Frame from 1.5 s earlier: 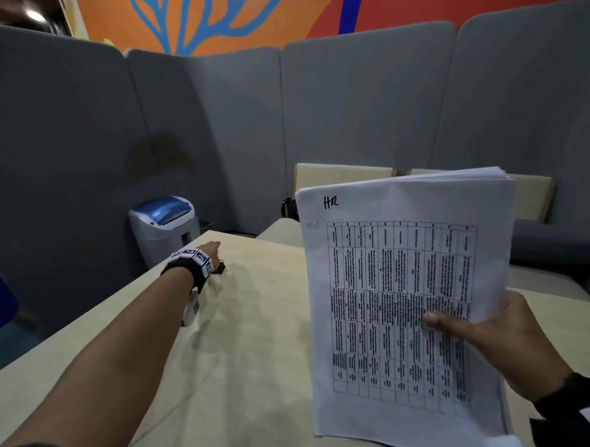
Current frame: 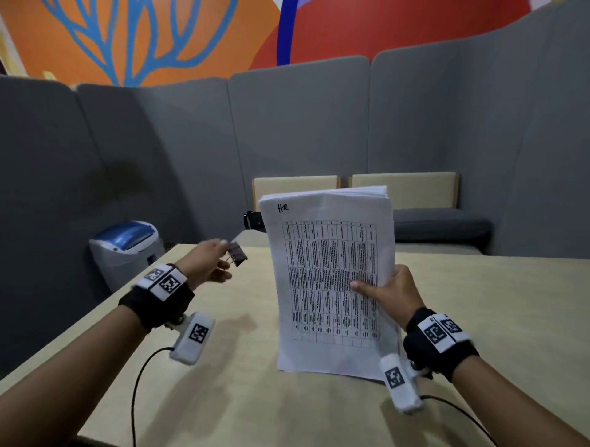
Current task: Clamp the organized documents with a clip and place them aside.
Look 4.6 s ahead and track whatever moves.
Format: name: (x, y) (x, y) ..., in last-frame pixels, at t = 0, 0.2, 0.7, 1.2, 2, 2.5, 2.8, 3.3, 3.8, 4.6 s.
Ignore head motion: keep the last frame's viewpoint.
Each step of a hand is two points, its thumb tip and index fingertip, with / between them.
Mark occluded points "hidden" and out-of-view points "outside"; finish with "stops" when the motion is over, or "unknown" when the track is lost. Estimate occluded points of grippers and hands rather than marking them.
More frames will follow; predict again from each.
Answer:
black binder clip: (237, 253) (215, 200) (278, 178) (312, 188) (323, 188) (317, 160) (330, 172) (328, 163) (332, 174) (329, 187)
left hand: (224, 242)/(233, 253) (207, 190)/(221, 191) (272, 144)/(265, 160) (304, 137)/(291, 163) (318, 138)/(309, 161) (306, 107)/(292, 132) (317, 114)/(305, 139) (312, 111)/(298, 134) (319, 127)/(306, 139) (315, 128)/(314, 136)

